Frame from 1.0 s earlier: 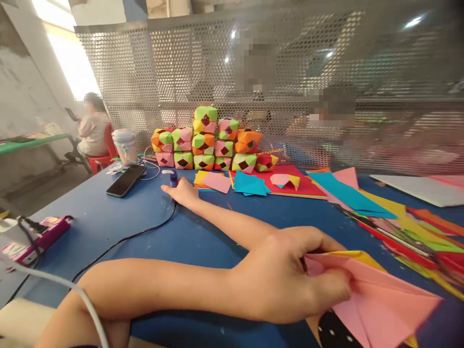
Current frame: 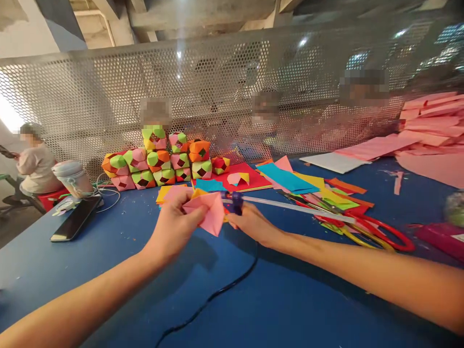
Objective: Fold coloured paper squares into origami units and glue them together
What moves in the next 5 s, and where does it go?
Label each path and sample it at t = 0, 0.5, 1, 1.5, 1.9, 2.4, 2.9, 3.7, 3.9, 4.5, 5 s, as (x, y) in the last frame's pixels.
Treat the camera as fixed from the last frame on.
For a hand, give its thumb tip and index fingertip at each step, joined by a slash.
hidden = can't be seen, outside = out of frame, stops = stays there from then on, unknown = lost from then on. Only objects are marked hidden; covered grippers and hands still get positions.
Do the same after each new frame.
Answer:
pink and yellow origami unit: (207, 210) (212, 219) (218, 228) stops
purple hot glue gun: (192, 208) (257, 216) (243, 225) (243, 231) (241, 232) (244, 231) (241, 235) (246, 231) stops
left hand: (208, 210)/(206, 207) (211, 222)/(210, 220) (217, 227)/(216, 226) (214, 227)/(214, 229) (214, 227)/(215, 228) stops

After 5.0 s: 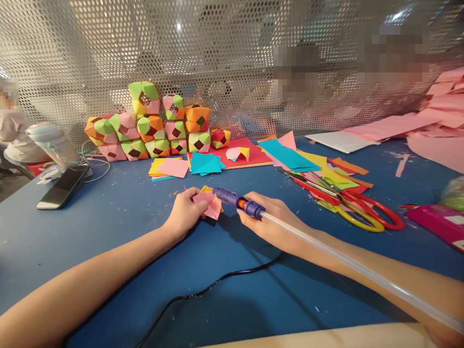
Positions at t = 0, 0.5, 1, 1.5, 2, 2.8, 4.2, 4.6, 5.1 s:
pink and yellow origami unit: (210, 203) (209, 202) (210, 202) (210, 198) (229, 221) (231, 223) (240, 230) (241, 232) (241, 227)
purple hot glue gun: (239, 202) (242, 199) (244, 181) (253, 180) stops
left hand: (207, 203)/(207, 203) (209, 202)/(205, 201) (214, 201)/(209, 202) (215, 197)/(209, 195) (231, 217)/(224, 214) (231, 216)/(227, 219) (234, 219)/(235, 219) (234, 220)/(233, 222) (231, 218)/(227, 220)
right hand: (243, 211)/(243, 212) (243, 207)/(247, 211) (241, 189)/(244, 189) (264, 219)/(285, 228) (237, 218)/(245, 222) (239, 213)/(236, 220) (240, 218)/(241, 210) (241, 217)/(241, 211) (241, 219)/(240, 205)

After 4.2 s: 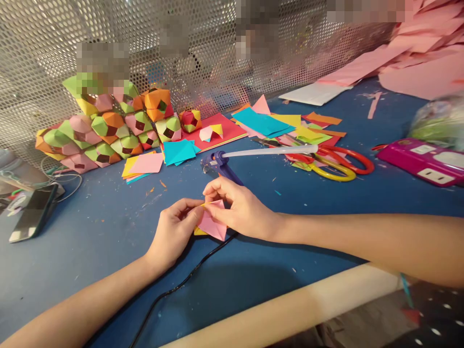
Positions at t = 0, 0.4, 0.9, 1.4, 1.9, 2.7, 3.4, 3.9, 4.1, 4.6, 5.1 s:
pink and yellow origami unit: (211, 218) (212, 220) (210, 215) (205, 210) (200, 211) (201, 213) (200, 212) (198, 209) (198, 209) (198, 208) (200, 212)
left hand: (203, 209)/(206, 207) (204, 210)/(205, 212) (201, 208)/(198, 211) (202, 208)/(197, 204) (200, 205)/(199, 204) (200, 203)/(199, 205) (200, 206)/(202, 205) (199, 206)/(203, 201) (194, 207)/(201, 203) (197, 206)/(200, 201) (199, 206)/(199, 216)
right hand: (208, 207)/(207, 198) (210, 206)/(207, 200) (208, 208)/(204, 195) (212, 203)/(206, 196) (206, 202)/(213, 205) (205, 201)/(213, 202) (205, 205)/(206, 205) (209, 204)/(215, 210) (207, 204)/(210, 209) (207, 206)/(214, 211) (205, 202)/(208, 208)

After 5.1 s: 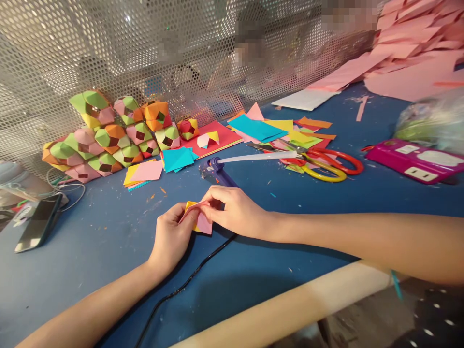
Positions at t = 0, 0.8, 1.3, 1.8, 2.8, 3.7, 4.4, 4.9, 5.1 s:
pink and yellow origami unit: (199, 217) (207, 221) (207, 222) (206, 222) (191, 210) (201, 217) (196, 215) (195, 210) (195, 211)
left hand: (198, 211)/(198, 220) (203, 212)/(209, 209) (202, 211)/(207, 206) (202, 211)/(207, 209) (190, 208)/(190, 208) (200, 210)/(202, 213) (196, 208)/(197, 202) stops
right hand: (203, 207)/(206, 212) (203, 206)/(201, 210) (205, 207)/(203, 210) (203, 206)/(201, 209) (216, 180)/(225, 175) (203, 205)/(208, 212) (204, 207)/(204, 205) (216, 177)/(226, 178) (213, 180)/(217, 181)

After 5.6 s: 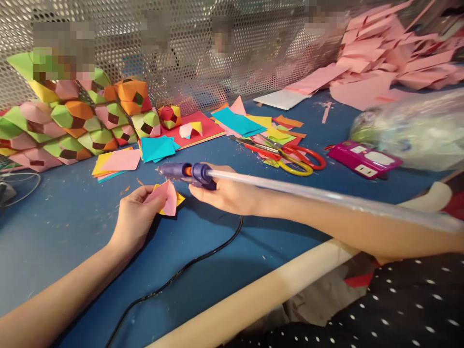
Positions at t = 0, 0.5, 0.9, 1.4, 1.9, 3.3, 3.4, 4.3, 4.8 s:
pink and yellow origami unit: (165, 198) (168, 204) (167, 204) (168, 207) (167, 204) (162, 200) (162, 199) (184, 221) (185, 218)
purple hot glue gun: (190, 174) (188, 191) (186, 192) (187, 195) (191, 192) (196, 168) (198, 162) stops
left hand: (168, 195)/(167, 193) (166, 198)/(167, 196) (163, 199)/(166, 197) (165, 200)/(167, 198) (164, 199)/(167, 199) (158, 200)/(162, 195) (159, 201)/(162, 195) (182, 212)/(183, 211) (177, 205)/(178, 209)
right hand: (194, 188)/(194, 187) (188, 202)/(200, 202) (187, 202)/(199, 205) (189, 203)/(198, 204) (191, 201)/(201, 203) (192, 182)/(189, 180) (193, 176)/(190, 174) (181, 207)/(182, 206) (180, 206)/(182, 207)

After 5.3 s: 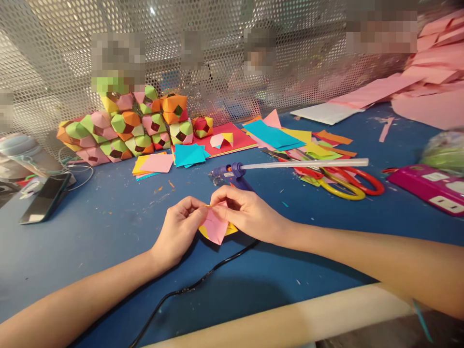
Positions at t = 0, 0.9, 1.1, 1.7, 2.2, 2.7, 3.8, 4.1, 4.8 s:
pink and yellow origami unit: (216, 223) (220, 231) (217, 229) (221, 232) (221, 224) (222, 215) (221, 216) (209, 209) (212, 217)
left hand: (208, 209)/(208, 216) (211, 212)/(211, 220) (207, 211)/(208, 219) (213, 214)/(212, 221) (216, 212)/(210, 215) (212, 208)/(208, 208) (219, 213)/(212, 207) (206, 206)/(203, 203) (212, 205)/(213, 206)
right hand: (217, 208)/(217, 213) (221, 214)/(222, 218) (218, 211)/(216, 214) (219, 210)/(221, 217) (221, 207)/(221, 213) (221, 199)/(224, 206) (224, 204)/(218, 207) (220, 205)/(221, 204) (217, 206)/(222, 210)

